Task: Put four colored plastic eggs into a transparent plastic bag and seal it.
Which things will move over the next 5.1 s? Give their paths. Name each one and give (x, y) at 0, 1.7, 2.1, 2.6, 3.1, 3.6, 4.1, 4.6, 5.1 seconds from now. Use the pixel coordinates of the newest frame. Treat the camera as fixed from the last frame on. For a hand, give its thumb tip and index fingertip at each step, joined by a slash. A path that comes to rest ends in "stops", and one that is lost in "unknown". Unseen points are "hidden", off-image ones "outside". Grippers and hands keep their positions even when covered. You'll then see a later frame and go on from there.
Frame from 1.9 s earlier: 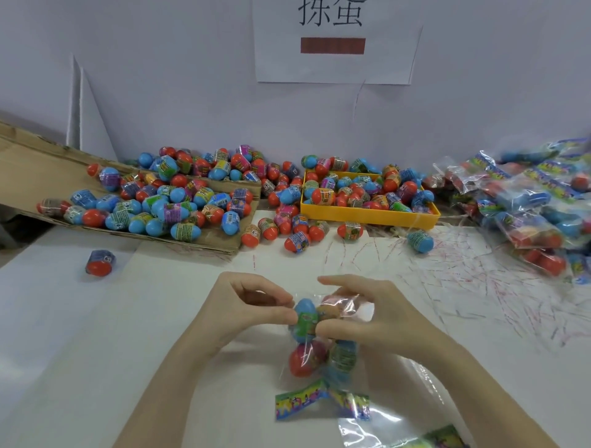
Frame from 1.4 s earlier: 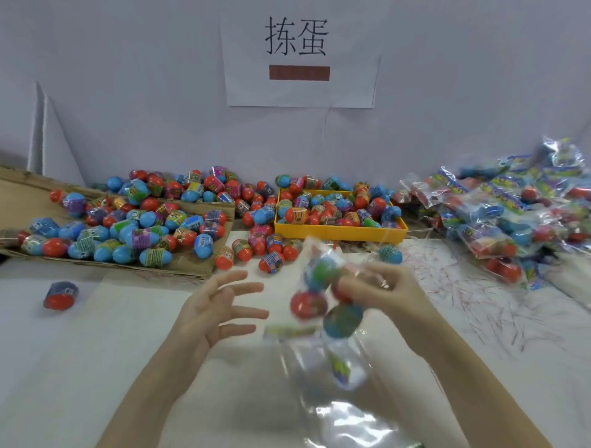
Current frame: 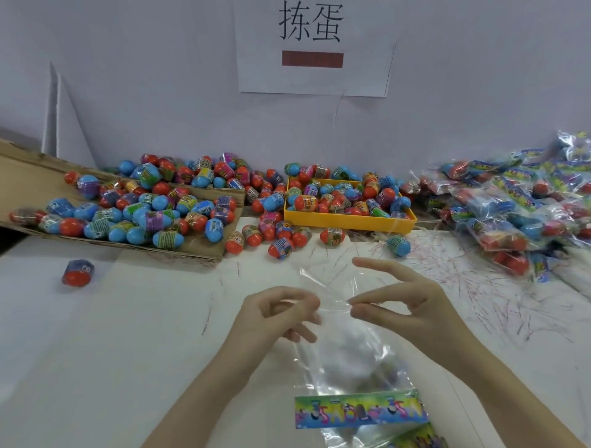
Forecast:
clear plastic bag with colorful header: (346, 356) (434, 292) (375, 281) (314, 318) (286, 307) (286, 312) (283, 310) (284, 310) (284, 315)
red egg with green wrapper: (332, 236) (332, 236) (332, 236) (332, 236) (329, 233) (294, 244) (284, 255) (298, 253) (282, 275)
left hand: (328, 303)/(322, 308) (325, 356)/(349, 327) (360, 296)/(357, 251) (319, 296)/(323, 290) (289, 290)/(275, 279) (300, 293)/(291, 276) (302, 290)/(292, 274) (305, 289)/(292, 271) (312, 289)/(301, 266)
right hand: (354, 317)/(343, 303) (441, 256)/(434, 180) (352, 267)/(384, 206) (384, 210)/(394, 199) (321, 231)/(323, 216) (286, 261)/(282, 239) (277, 271)/(262, 244) (284, 270)/(288, 247) (282, 279)/(275, 258)

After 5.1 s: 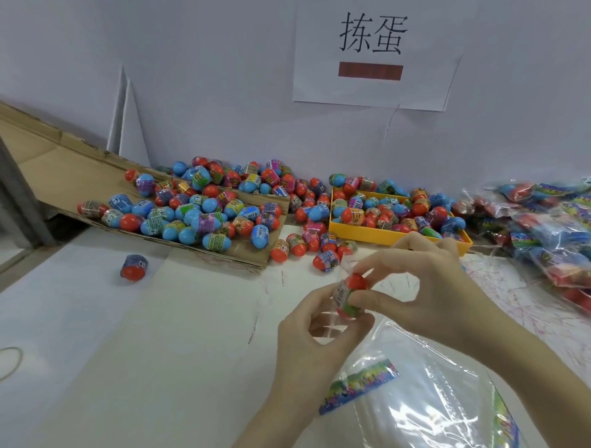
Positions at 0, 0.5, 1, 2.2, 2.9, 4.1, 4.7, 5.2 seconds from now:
clear plastic bag with colorful header: (353, 340) (359, 370) (359, 351) (357, 344) (357, 349) (353, 346) stops
red egg with green wrapper: (350, 296) (342, 316) (338, 353) (339, 353) (338, 355) (330, 357) stops
red egg with blue wrapper: (326, 260) (326, 260) (326, 260) (368, 253) (368, 317) (358, 348) (358, 358) (355, 359)
red egg with green barcode wrapper: (346, 249) (346, 249) (346, 249) (346, 249) (346, 249) (361, 224) (357, 284) (381, 256)
left hand: (372, 311)/(362, 286) (373, 313)/(365, 305) (359, 309)/(349, 289) (357, 306)/(350, 292) (354, 302)/(353, 290) (338, 298)/(344, 291) (346, 299)/(347, 288) (347, 301)/(348, 301)
right hand: (353, 301)/(338, 275) (344, 328)/(337, 304) (330, 303)/(325, 287) (361, 274)/(355, 233) (361, 311)/(352, 301) (363, 217)/(352, 206) (354, 278)/(346, 271) (363, 278)/(380, 241)

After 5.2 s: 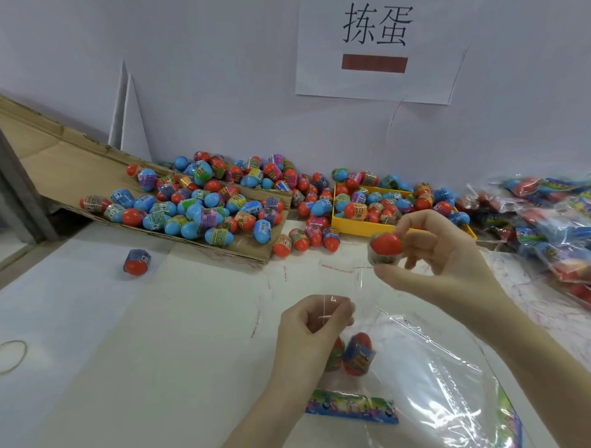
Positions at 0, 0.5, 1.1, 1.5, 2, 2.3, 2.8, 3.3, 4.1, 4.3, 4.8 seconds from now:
clear plastic bag with colorful header: (355, 344) (357, 345) (359, 348) (356, 345) (357, 351) (358, 351) (349, 345) (351, 339) (354, 343) (354, 351) (351, 358)
red egg with green wrapper: (333, 354) (335, 356) (339, 360) (337, 353) (339, 356) (341, 360) (333, 358) (333, 354) (335, 357) (335, 362) (333, 368)
red egg with blue wrapper: (358, 354) (358, 356) (361, 359) (359, 354) (359, 361) (362, 361) (355, 359) (355, 354) (362, 359) (363, 366) (361, 372)
red egg with green barcode wrapper: (385, 250) (363, 275) (358, 297) (374, 270) (364, 293) (345, 309) (326, 309) (326, 307) (331, 309) (337, 319) (336, 330)
red egg with dark blue wrapper: (331, 239) (331, 239) (331, 239) (331, 239) (331, 239) (331, 239) (331, 239) (361, 210) (365, 319) (366, 326) (363, 333)
left hand: (350, 296)/(351, 296) (357, 305)/(355, 296) (369, 311)/(359, 292) (349, 291)/(351, 286) (352, 291)/(358, 287) (362, 297)/(351, 284) (354, 301)/(349, 289) (350, 292)/(340, 280) (356, 294)/(354, 289) (354, 303)/(358, 293) (329, 284)/(342, 283)
right hand: (367, 273)/(384, 236) (369, 306)/(352, 266) (352, 298)/(340, 276) (362, 278)/(349, 255) (352, 291)/(348, 279) (348, 289)/(342, 276) (322, 240)/(328, 224) (361, 213)/(355, 189) (336, 275)/(331, 255) (340, 280)/(333, 263) (321, 285)/(320, 281)

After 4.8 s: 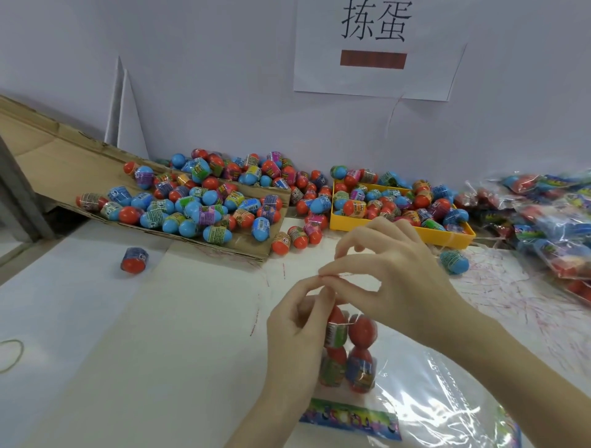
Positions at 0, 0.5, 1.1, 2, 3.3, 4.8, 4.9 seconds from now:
clear plastic bag with colorful header: (351, 356) (348, 358) (351, 349) (348, 346) (351, 354) (365, 357) (364, 358)
red egg with green wrapper: (332, 366) (334, 373) (331, 371) (328, 365) (330, 369) (348, 369) (348, 369)
red egg with blue wrapper: (360, 369) (358, 371) (357, 370) (357, 365) (362, 374) (379, 376) (378, 375)
red egg with dark blue wrapper: (363, 331) (358, 328) (359, 330) (353, 324) (359, 329) (372, 330) (373, 330)
left hand: (329, 281)/(341, 280) (335, 294)/(353, 287) (317, 293)/(342, 289) (300, 283)/(328, 282) (309, 281)/(335, 279) (328, 303)/(343, 304) (328, 302)/(343, 303)
right hand: (320, 283)/(319, 278) (325, 276)/(318, 277) (372, 238)/(377, 250) (392, 257)/(396, 261) (376, 323)/(363, 278) (393, 317)/(392, 312) (394, 317)/(393, 314)

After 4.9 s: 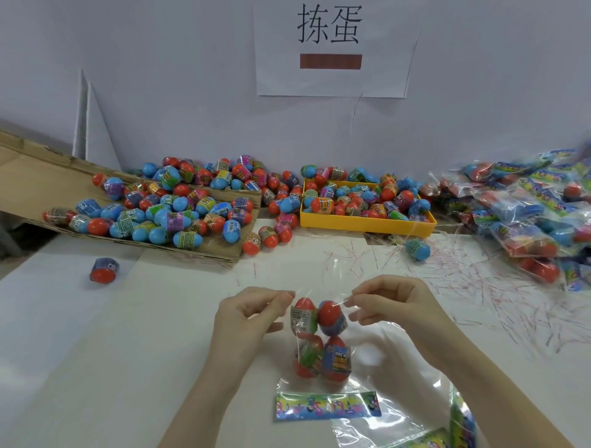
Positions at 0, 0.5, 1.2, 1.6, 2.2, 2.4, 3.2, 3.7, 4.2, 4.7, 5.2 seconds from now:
clear plastic bag with colorful header: (323, 345) (325, 352) (329, 367) (328, 370) (326, 372) (324, 370) hidden hidden hidden hidden hidden
red egg with green wrapper: (308, 357) (309, 357) (314, 372) (311, 373) (307, 378) (306, 375) hidden hidden hidden hidden hidden
red egg with blue wrapper: (336, 359) (338, 358) (344, 372) (341, 375) (338, 380) (337, 382) hidden hidden hidden hidden hidden
red egg with green barcode wrapper: (304, 317) (304, 318) (308, 331) (305, 332) (308, 335) (309, 335) hidden hidden hidden hidden hidden
red egg with dark blue wrapper: (331, 318) (332, 317) (336, 330) (332, 331) (333, 327) (336, 336) hidden hidden hidden hidden hidden
clear plastic bag with colorful header: hidden hidden hidden hidden hidden hidden (372, 352) (368, 341) (387, 323) (367, 327) (361, 317)
left hand: (290, 295)/(300, 294) (288, 293)/(298, 295) (280, 322)/(299, 319) (302, 340)/(298, 319) (304, 343)/(302, 322) (301, 339)/(302, 317) (364, 363)/(350, 373) (346, 314)/(340, 309) (356, 337)/(359, 318) (333, 294)/(350, 288) (381, 305)/(354, 279)
right hand: (352, 304)/(350, 301) (362, 310)/(348, 298) (363, 315)/(361, 321) (363, 319)/(361, 327) (310, 350)/(302, 325) (338, 350)/(318, 324) (346, 233)/(347, 231) (363, 306)/(352, 269) (378, 288)/(361, 295) (383, 310)/(362, 306) (410, 277)/(374, 250)

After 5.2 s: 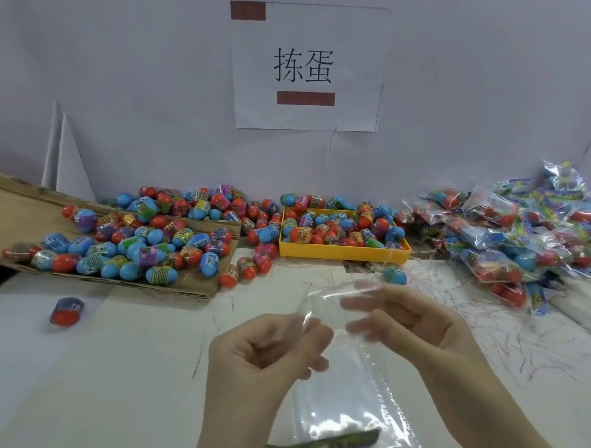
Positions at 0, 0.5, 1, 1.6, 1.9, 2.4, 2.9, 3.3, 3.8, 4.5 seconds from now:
clear plastic bag with colorful header: (334, 360) (322, 325) (314, 358) (288, 357) (302, 363) (297, 374) (321, 366) (318, 368) (317, 375) (306, 364)
blue egg with green wrapper: (395, 235) (395, 235) (395, 235) (377, 231) (305, 239) (303, 311) (306, 298) (300, 315) (295, 366) (286, 362)
left hand: (352, 350)/(326, 321) (372, 365)/(366, 285) (315, 309)/(320, 318) (284, 310)/(284, 316) (293, 309)/(294, 313) (294, 328)/(308, 322) (326, 328)/(320, 313) (319, 333)/(317, 311) (318, 337)/(315, 316) (312, 340)/(300, 307)
right hand: (377, 324)/(346, 290) (333, 330)/(329, 284) (339, 307)/(327, 296) (362, 231)/(375, 235) (300, 251)/(296, 227) (296, 326)/(276, 298) (291, 312)/(291, 287) (299, 298)/(280, 295) (299, 309)/(286, 324) (259, 261)/(262, 247)

